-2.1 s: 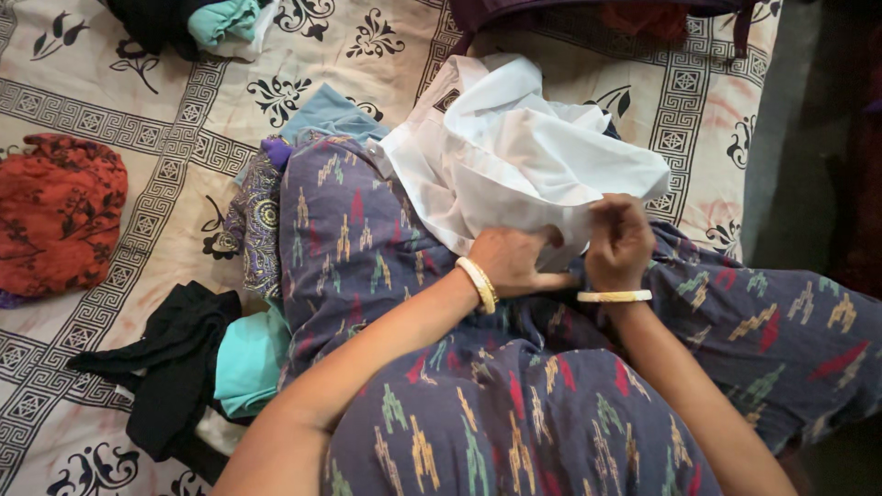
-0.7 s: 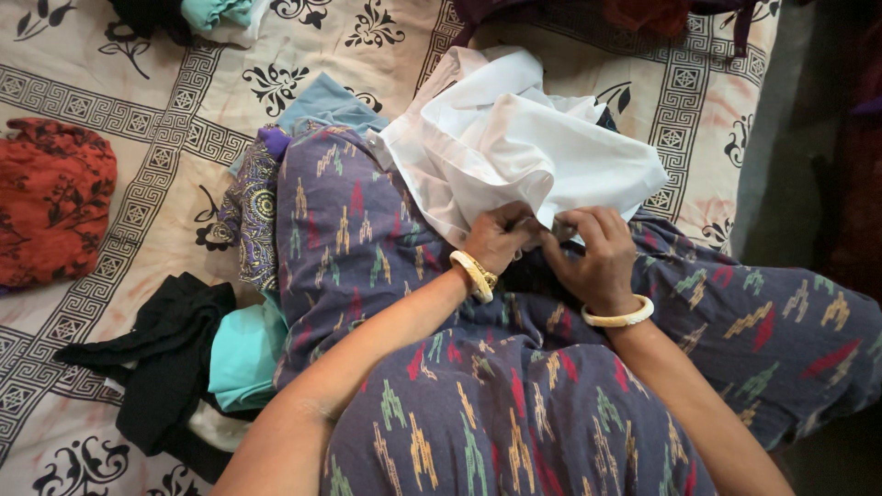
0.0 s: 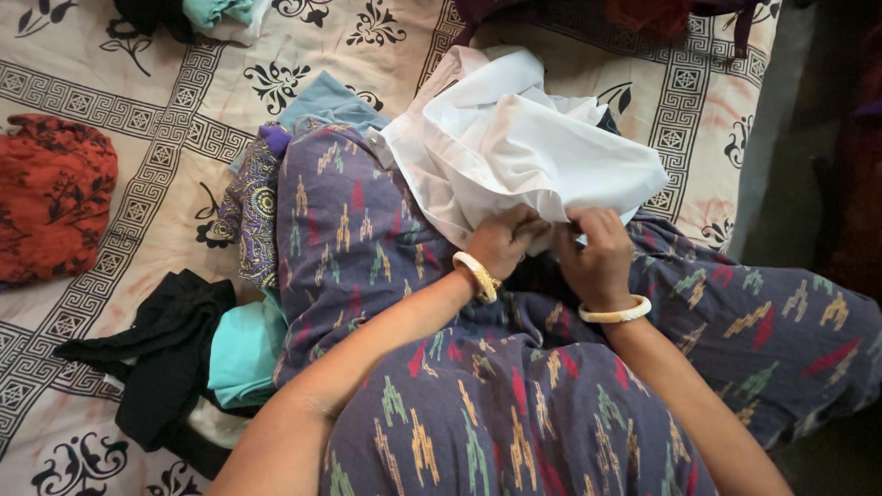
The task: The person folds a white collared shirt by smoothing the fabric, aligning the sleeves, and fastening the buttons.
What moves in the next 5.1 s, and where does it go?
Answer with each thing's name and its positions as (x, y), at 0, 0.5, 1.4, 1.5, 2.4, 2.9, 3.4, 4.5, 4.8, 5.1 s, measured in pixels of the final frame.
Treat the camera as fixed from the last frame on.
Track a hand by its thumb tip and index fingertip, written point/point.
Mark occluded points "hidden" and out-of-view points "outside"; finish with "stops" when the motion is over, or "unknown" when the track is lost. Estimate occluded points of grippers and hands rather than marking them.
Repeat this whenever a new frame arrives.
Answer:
left hand: (541, 223)/(539, 223) (546, 227)/(543, 233) (536, 219)/(534, 222) (533, 220)/(533, 219) (525, 223)/(533, 216) (553, 235)/(544, 220) (562, 241)/(563, 235) (547, 229)/(547, 217) (548, 227)/(548, 220) (547, 224)/(551, 226)
right hand: (560, 224)/(565, 220) (563, 218)/(571, 214) (554, 226)/(562, 225) (554, 227)/(560, 224) (634, 195)/(637, 195) (615, 197)/(607, 184) (583, 209)/(592, 203) (549, 228)/(569, 221) stops

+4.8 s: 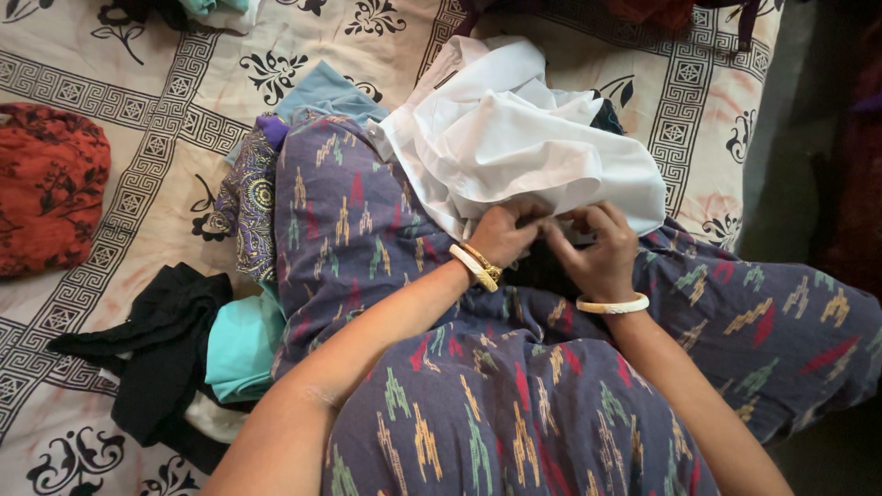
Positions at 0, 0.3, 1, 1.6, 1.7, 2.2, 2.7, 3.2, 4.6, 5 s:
white collared shirt: (515, 138) (515, 137) (515, 138) (515, 137) (516, 137) (516, 135) (536, 149) (525, 184) (493, 234) (492, 235)
left hand: (547, 223)/(547, 217) (547, 221)/(550, 222) (551, 232)/(548, 217) (544, 220)/(546, 210) (544, 219)/(547, 209) (549, 228)/(558, 219) (510, 173)/(518, 167) (460, 148)/(454, 170) (432, 120)/(413, 93) (432, 143)/(420, 128)
right hand: (550, 224)/(569, 218) (546, 230)/(571, 223) (561, 221)/(569, 213) (560, 222)/(569, 220) (557, 225)/(567, 222) (573, 214)/(575, 216) (683, 174)/(688, 175) (670, 178)/(708, 172) (577, 194)/(608, 156) (565, 197)/(578, 179)

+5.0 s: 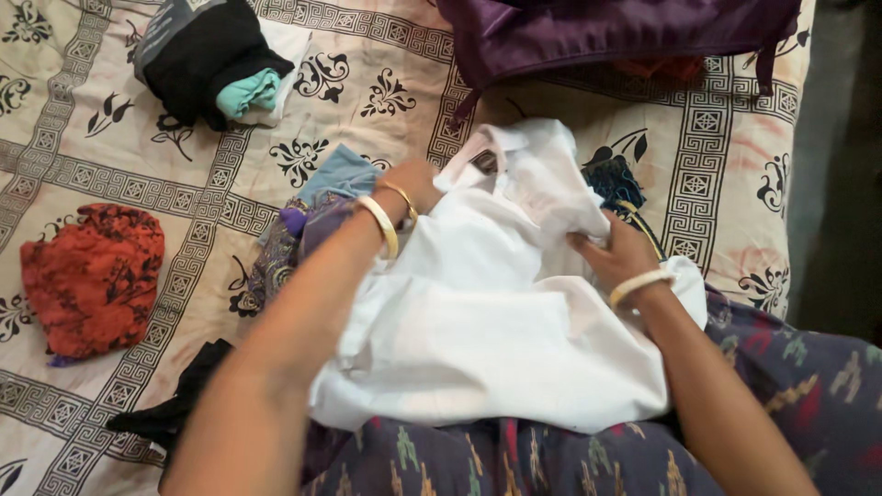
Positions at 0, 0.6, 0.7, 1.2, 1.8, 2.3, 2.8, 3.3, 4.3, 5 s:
white collared shirt: (503, 282) (543, 213) (546, 218) (522, 242) (493, 254) (510, 249) (522, 256) (532, 262) (541, 257) (503, 251)
right hand: (573, 242)/(587, 222) (700, 137)/(775, 97) (684, 187)/(756, 145) (723, 291)/(774, 225) (588, 379)/(554, 330) (645, 347)/(631, 329) (682, 282)/(674, 283) (805, 280)/(763, 247) (812, 282)/(767, 254) (767, 290)/(771, 291)

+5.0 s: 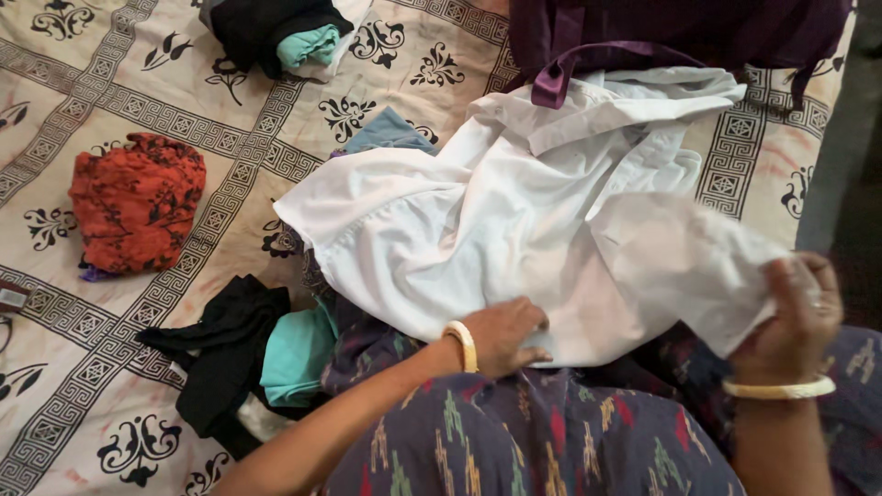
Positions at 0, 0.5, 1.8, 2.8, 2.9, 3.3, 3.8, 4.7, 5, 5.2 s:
white collared shirt: (537, 220) (547, 216) (566, 224) (570, 232) (569, 232) (569, 231) (575, 228) (584, 203) (580, 194) (577, 186)
left hand: (542, 352)/(537, 332) (374, 199)/(329, 159) (406, 204)/(391, 208) (442, 338)/(432, 329) (453, 321)/(442, 313) (446, 269)/(433, 242) (543, 191)/(561, 168) (543, 219)/(558, 200) (541, 237)/(553, 215) (577, 258)/(567, 205)
right hand: (795, 273)/(798, 275) (839, 281)/(850, 277) (670, 337)/(679, 303) (534, 328)/(529, 314) (529, 333)/(525, 317) (483, 379)/(484, 341) (543, 308)/(542, 304) (579, 263)/(579, 255) (591, 264)/(590, 258) (605, 265)/(597, 260)

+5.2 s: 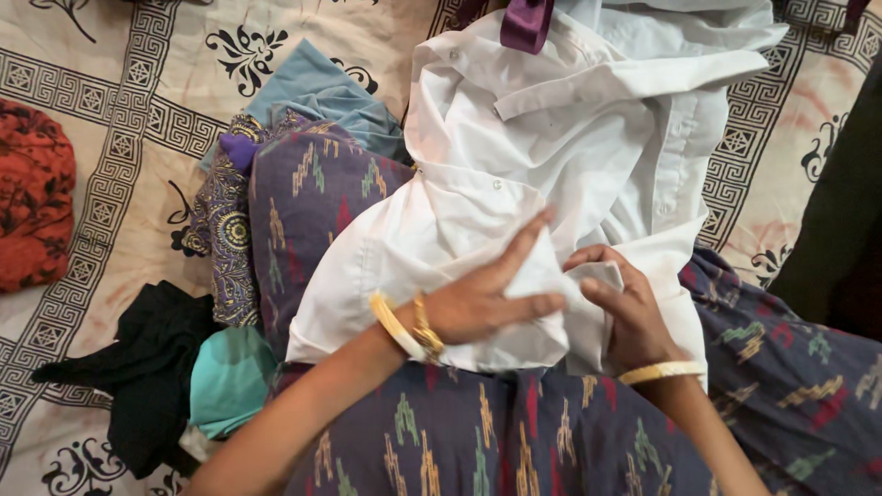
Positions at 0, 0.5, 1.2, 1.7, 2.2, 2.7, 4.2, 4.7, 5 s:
white collared shirt: (554, 186) (544, 190) (551, 206) (541, 212) (518, 234) (512, 222) (505, 207) (503, 213) (513, 207)
left hand: (553, 305)/(541, 212) (596, 293)/(609, 226) (560, 189)/(525, 178) (555, 381)/(578, 317) (546, 411)/(584, 391) (574, 350)/(571, 324) (543, 368)/(559, 329) (556, 322)/(569, 305) (579, 339)/(586, 317)
right hand: (584, 284)/(574, 270) (590, 308)/(585, 276) (607, 304)/(577, 274) (594, 327)/(570, 297) (611, 411)/(621, 399) (658, 375)/(664, 349) (590, 356)/(598, 337) (616, 333)/(620, 329) (639, 320)/(616, 303)

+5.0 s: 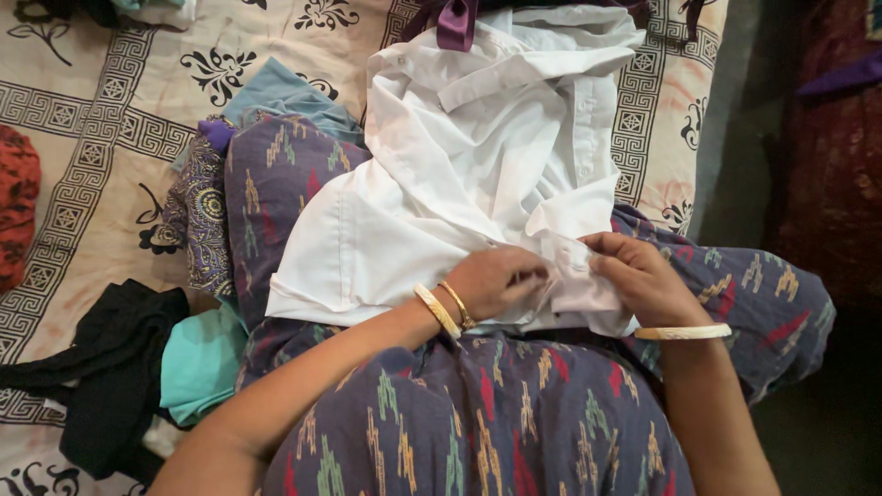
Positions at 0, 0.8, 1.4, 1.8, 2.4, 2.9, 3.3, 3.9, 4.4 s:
white collared shirt: (477, 176) (475, 175) (475, 175) (481, 189) (511, 199) (510, 192) (497, 185) (493, 184) (491, 175)
left hand: (542, 287)/(546, 269) (564, 210)/(564, 209) (571, 207)/(565, 195) (560, 199)/(548, 184) (517, 233)/(502, 216) (538, 236)/(522, 237) (536, 225)/(521, 221) (536, 224)/(520, 222) (532, 219)/(519, 222)
right hand: (589, 263)/(569, 254) (619, 276)/(618, 267) (577, 227)/(591, 198) (560, 221)/(555, 219) (612, 214)/(611, 210) (593, 207)/(589, 209) (585, 203)/(591, 207) (586, 205)/(611, 209) (537, 228)/(550, 225)

